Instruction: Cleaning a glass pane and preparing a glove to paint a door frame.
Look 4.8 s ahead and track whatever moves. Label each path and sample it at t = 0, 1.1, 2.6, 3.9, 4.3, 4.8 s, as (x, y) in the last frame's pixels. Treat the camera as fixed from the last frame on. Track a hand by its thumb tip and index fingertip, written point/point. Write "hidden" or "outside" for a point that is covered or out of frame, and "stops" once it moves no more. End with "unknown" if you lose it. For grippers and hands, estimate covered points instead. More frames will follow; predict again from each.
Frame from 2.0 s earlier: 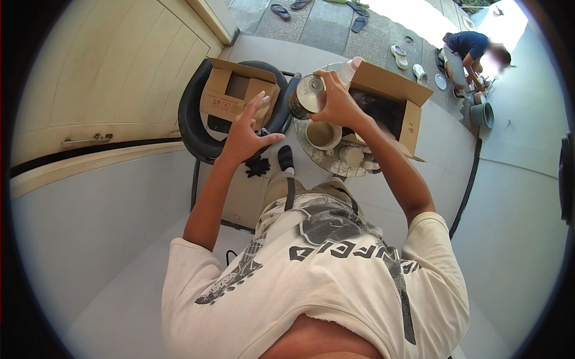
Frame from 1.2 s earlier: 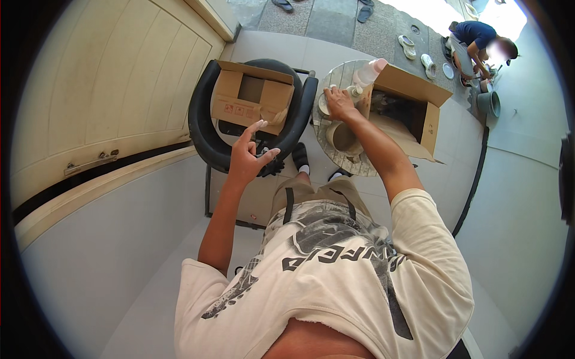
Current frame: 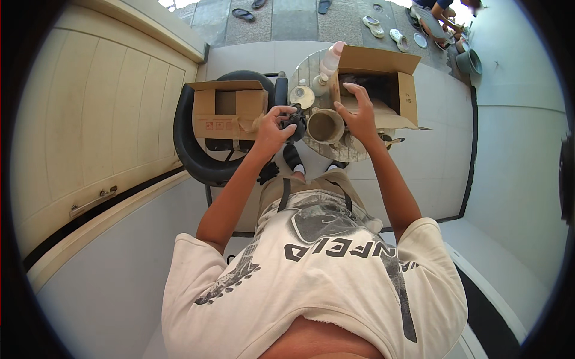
left hand: (297, 126)/(296, 111) (314, 129)/(313, 126) (305, 127)/(307, 117) (312, 134)/(315, 119) (288, 141)/(287, 131) (263, 161)/(259, 154)
right hand: (337, 106)/(344, 87) (385, 185)/(392, 172) (310, 135)/(309, 131) (316, 131)/(316, 127) (320, 125)/(323, 115) (322, 121)/(324, 111)

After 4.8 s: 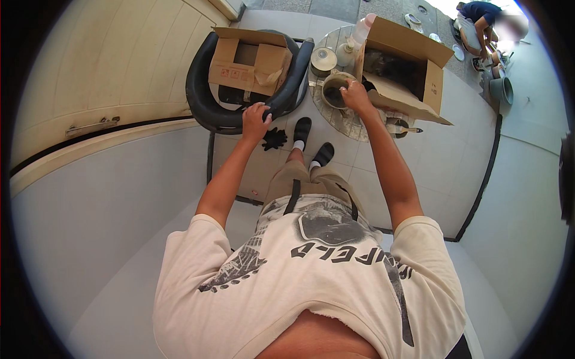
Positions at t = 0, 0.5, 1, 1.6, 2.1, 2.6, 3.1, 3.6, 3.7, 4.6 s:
smudged black rubber glove: hidden hidden hidden hidden hidden hidden (395, 61) (466, 79) (478, 94) (491, 126)
left hand: (270, 116)/(267, 107) (280, 120)/(278, 110) (300, 125)/(299, 115) (277, 115)/(275, 105) (317, 101)/(321, 92) (322, 102)/(328, 92) (356, 77)/(360, 69) (462, 88)/(456, 51) (473, 103)/(470, 66) (489, 127)/(489, 112)
right hand: (340, 89)/(345, 80) (331, 84)/(332, 82) (333, 93)/(331, 88) (335, 92)/(336, 89) (362, 69)/(363, 65) (392, 71)/(393, 61) (406, 58)/(407, 57) (479, 93)/(476, 87) (487, 104)/(483, 97) (490, 125)/(485, 119)

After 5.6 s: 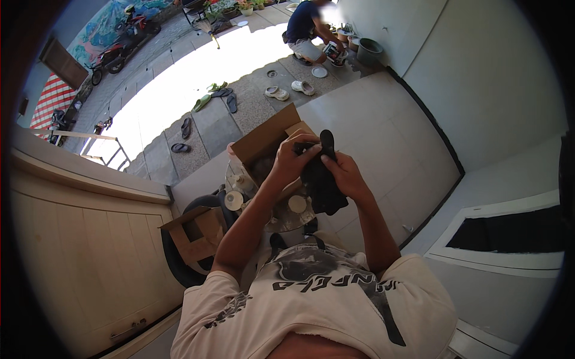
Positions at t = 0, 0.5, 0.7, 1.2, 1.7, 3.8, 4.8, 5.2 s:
smudged black rubber glove: (322, 176) (300, 169) (316, 151) (284, 170) (296, 189) (321, 181) (313, 181) (326, 180)
left hand: (317, 144)/(313, 134) (284, 134)/(288, 135) (282, 154)/(271, 142) (278, 177)/(285, 167) (281, 208)/(284, 197) (273, 215)/(272, 209) (268, 215)/(266, 211) (265, 218)/(266, 212)
right hand: (323, 158)/(317, 160) (312, 174)/(310, 152) (318, 162)/(321, 145) (303, 191)/(306, 172) (306, 185)/(302, 181) (330, 176)/(331, 167) (321, 174)/(318, 167) (332, 170)/(329, 165)

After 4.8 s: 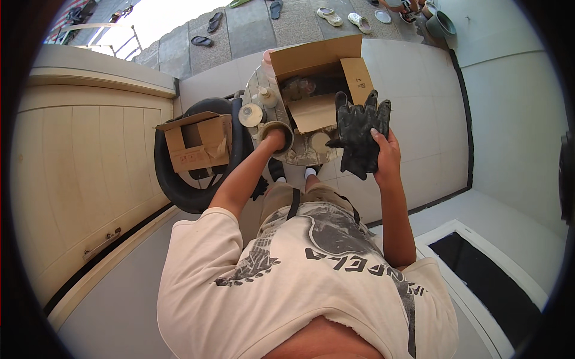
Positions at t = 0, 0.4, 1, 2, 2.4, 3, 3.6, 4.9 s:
smudged black rubber glove: (360, 135) (375, 140) (344, 97) (340, 120) (337, 119) (342, 123) stops
left hand: (281, 140)/(281, 134) (275, 139)/(278, 133) (277, 140)/(273, 136) (288, 138)/(286, 132) (283, 139)/(277, 131) (286, 135)/(271, 123) (284, 133)/(276, 124) (278, 120)/(279, 125)
right hand: (374, 131)/(371, 121) (388, 135)/(384, 125) (358, 89)/(366, 75) (352, 115)/(354, 101) (349, 113)/(351, 99) (354, 120)/(355, 105) stops

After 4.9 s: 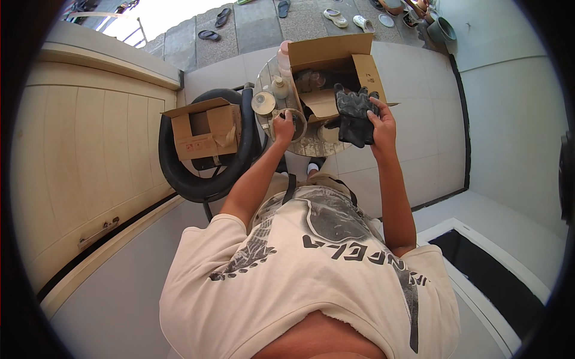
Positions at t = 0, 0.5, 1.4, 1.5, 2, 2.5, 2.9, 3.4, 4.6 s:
crumpled black rubber glove: (287, 118) (287, 118) (291, 122) (291, 122) (293, 124) (289, 123) (290, 119) (305, 147) (329, 156)
smudged black rubber glove: (356, 115) (355, 116) (356, 116) (352, 114) (354, 117) (348, 122) (349, 134) (361, 140) (397, 181)
left hand: (289, 110)/(289, 116) (294, 113)/(294, 111) (285, 107)/(291, 120) (283, 108)/(289, 119) (291, 113)/(293, 114) (282, 111)/(283, 109) (274, 107)/(277, 106) (308, 146)/(304, 128) (318, 147)/(319, 148)
right hand: (368, 112)/(370, 98) (366, 113)/(368, 100) (367, 112)/(369, 99) (365, 111)/(367, 98) (365, 114)/(367, 100) (360, 119)/(363, 105) (361, 131)/(365, 118) (375, 139)/(379, 125) (409, 180)/(413, 169)

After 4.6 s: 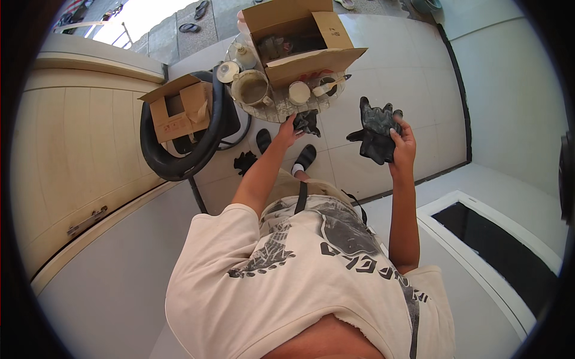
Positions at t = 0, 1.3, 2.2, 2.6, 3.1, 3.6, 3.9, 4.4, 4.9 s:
crumpled black rubber glove: (307, 122) (284, 112) (278, 112) (278, 112) hidden hidden hidden hidden hidden
smudged black rubber glove: (377, 133) (366, 132) (329, 119) (311, 101) (274, 96) (256, 102) (252, 103) (257, 98) (254, 92)
left hand: (294, 113)/(296, 117) (273, 115)/(279, 118) (321, 113)/(325, 112) (298, 101)/(315, 104) (267, 97)/(262, 73) (247, 93)/(239, 75) (246, 91)/(248, 89) (246, 90)/(252, 89) (251, 105)/(246, 87)
right hand: (391, 130)/(394, 117) (379, 129)/(381, 115) (340, 118)/(349, 95) (300, 123)/(315, 89) (285, 91)/(282, 81) (255, 101)/(260, 93) (250, 108)/(252, 98) (259, 98)/(265, 95) (261, 87)/(263, 83)

